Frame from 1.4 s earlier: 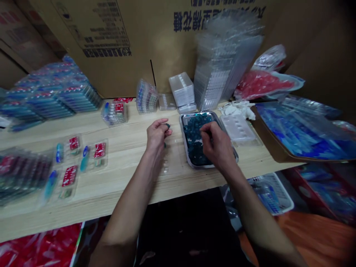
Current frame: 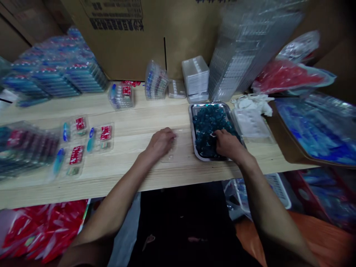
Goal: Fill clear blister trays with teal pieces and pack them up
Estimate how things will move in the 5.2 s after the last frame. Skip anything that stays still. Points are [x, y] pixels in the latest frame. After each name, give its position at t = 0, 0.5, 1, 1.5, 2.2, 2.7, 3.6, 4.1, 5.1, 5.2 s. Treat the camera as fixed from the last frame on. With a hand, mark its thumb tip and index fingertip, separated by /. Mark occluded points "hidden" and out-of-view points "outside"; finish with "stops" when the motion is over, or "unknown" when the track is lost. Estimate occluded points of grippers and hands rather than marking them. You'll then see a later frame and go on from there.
small teal piece: hidden hidden hidden [204, 122] [189, 122] [196, 125] [186, 132] [158, 128] hidden hidden
left hand: [173, 139]/[177, 140] [171, 137]/[175, 136] [170, 138]/[174, 137] [206, 122]/[203, 121] [190, 122]/[188, 121] [196, 125]/[194, 122] [185, 136]/[189, 130] [160, 128]/[162, 125] [182, 132]/[182, 128] [191, 128]/[189, 126]
right hand: [218, 142]/[213, 136] [218, 140]/[212, 136] [220, 135]/[215, 133] [205, 126]/[203, 120] [216, 130]/[209, 124] [194, 126]/[197, 128] [187, 133]/[188, 136] [218, 135]/[217, 128] [199, 130]/[196, 126] [194, 132]/[191, 129]

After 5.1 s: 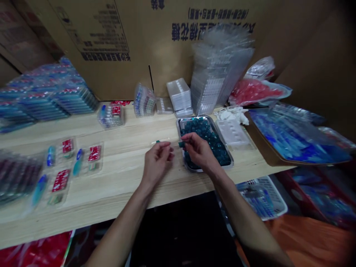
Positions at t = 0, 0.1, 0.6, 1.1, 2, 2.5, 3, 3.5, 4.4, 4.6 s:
small teal piece: [181, 144] [179, 144] [176, 143] [154, 153] [160, 158] stops
left hand: [170, 148]/[170, 144] [177, 144]/[176, 142] [175, 146]/[173, 141] [155, 155]/[155, 150] [161, 159]/[163, 154] [196, 145]/[199, 141] [192, 139]/[191, 139] [182, 145]/[182, 141] [179, 148]/[183, 143] [179, 149]/[183, 144]
right hand: [185, 145]/[182, 141] [180, 147]/[178, 144] [180, 147]/[175, 146] [202, 149]/[199, 143] [203, 147]/[202, 147] [205, 145]/[203, 144] [193, 144]/[193, 144] [183, 146]/[183, 147] [183, 148]/[182, 149] [181, 149]/[181, 150]

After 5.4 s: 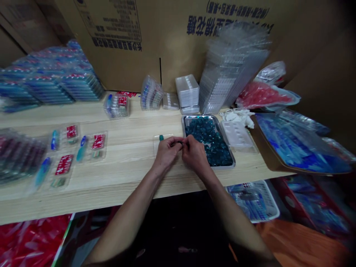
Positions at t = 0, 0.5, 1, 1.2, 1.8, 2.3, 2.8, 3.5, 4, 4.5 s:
clear blister tray: [157, 143] [157, 143] [157, 143] [157, 143] [157, 143] [136, 148] [68, 156] [111, 156] [55, 163] hidden
blister pack with red card and blue piece: [93, 147] [93, 147] [93, 147] [93, 147] [85, 150] [130, 153] [126, 156] [137, 154] [109, 152] hidden
small teal piece: [162, 143] [162, 143] [162, 143] [162, 143] [162, 143] [167, 137] [133, 138] hidden hidden hidden
small teal piece: [162, 148] [162, 148] [162, 148] [162, 148] [162, 148] [165, 141] [130, 148] hidden hidden hidden
small teal piece: [163, 154] [163, 154] [163, 154] [163, 154] [163, 154] [163, 145] [126, 156] hidden hidden hidden
small teal piece: [183, 142] [177, 143] [165, 158] [165, 159] [167, 166] [149, 165] [123, 163] hidden hidden hidden
left hand: [181, 146]/[186, 141] [177, 143]/[178, 140] [163, 158]/[165, 157] [164, 161]/[169, 161] [113, 157]/[116, 151] [129, 166]/[128, 156] [118, 157]/[109, 142] [134, 156]/[128, 150] [117, 164]/[100, 153] unknown
right hand: [184, 145]/[182, 145] [182, 143]/[179, 144] [178, 164]/[169, 157] [179, 162]/[170, 158] [178, 168]/[174, 168] [171, 150]/[168, 146] [133, 128]/[133, 127] [146, 140]/[143, 135] [152, 142]/[151, 140] [150, 146]/[150, 144]

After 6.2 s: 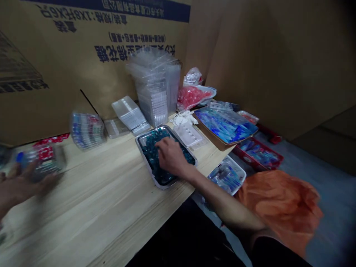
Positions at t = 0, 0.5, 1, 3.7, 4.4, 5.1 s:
stack of empty clear blister trays: [188, 134] [187, 133] [169, 137] hidden [194, 142] [194, 142]
clear blister tray: hidden hidden hidden [73, 251] [114, 219] [120, 204]
right hand: [159, 152]/[154, 147] [178, 140]/[185, 131] [171, 132]/[163, 126] unknown

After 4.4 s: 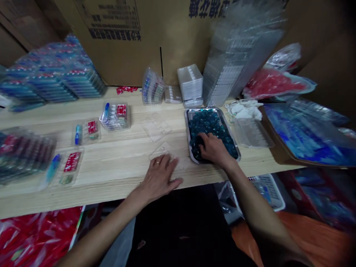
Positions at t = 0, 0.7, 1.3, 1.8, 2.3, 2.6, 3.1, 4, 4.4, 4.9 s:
clear blister tray: [164, 154] [177, 153] stops
small teal piece: hidden hidden [189, 135] [178, 152] [167, 133] [176, 134] [175, 130] stops
small teal piece: hidden hidden hidden hidden hidden hidden hidden [192, 136] [189, 133] [182, 136]
left hand: [177, 178]/[177, 160] [186, 139]/[190, 139] [181, 142]/[183, 134] [177, 157]/[180, 151] [166, 136]/[170, 134] [173, 136]/[176, 136] [192, 134]/[198, 131] [194, 138]/[191, 135] [189, 135]/[186, 134] [179, 135]/[178, 132]
right hand: [202, 146]/[200, 136] [211, 140]/[207, 136] [183, 143]/[182, 139] [181, 156]/[178, 156] [178, 166]/[172, 166] [179, 168]/[171, 166] [183, 171]/[172, 164] [194, 139]/[191, 135] [190, 137]/[189, 135] [189, 137]/[185, 134]

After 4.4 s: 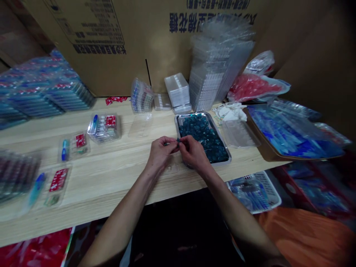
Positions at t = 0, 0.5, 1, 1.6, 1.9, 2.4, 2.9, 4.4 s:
small teal piece: [179, 140] [171, 144] [166, 150] [165, 149] [164, 149] stops
small teal piece: hidden hidden hidden [186, 144] [174, 143] [165, 154] hidden hidden
left hand: [179, 143]/[176, 142] [169, 144]/[167, 141] [168, 150]/[170, 150] [171, 144]/[171, 143] [174, 144]/[173, 140] [166, 156]/[169, 157] [178, 144]/[180, 141] [172, 145]/[171, 140]
right hand: [180, 145]/[179, 142] [179, 144]/[175, 141] [197, 145]/[195, 140] [189, 145]/[187, 143] [182, 147]/[177, 143] [195, 147]/[194, 144] [198, 141]/[196, 137] [180, 148]/[172, 140]

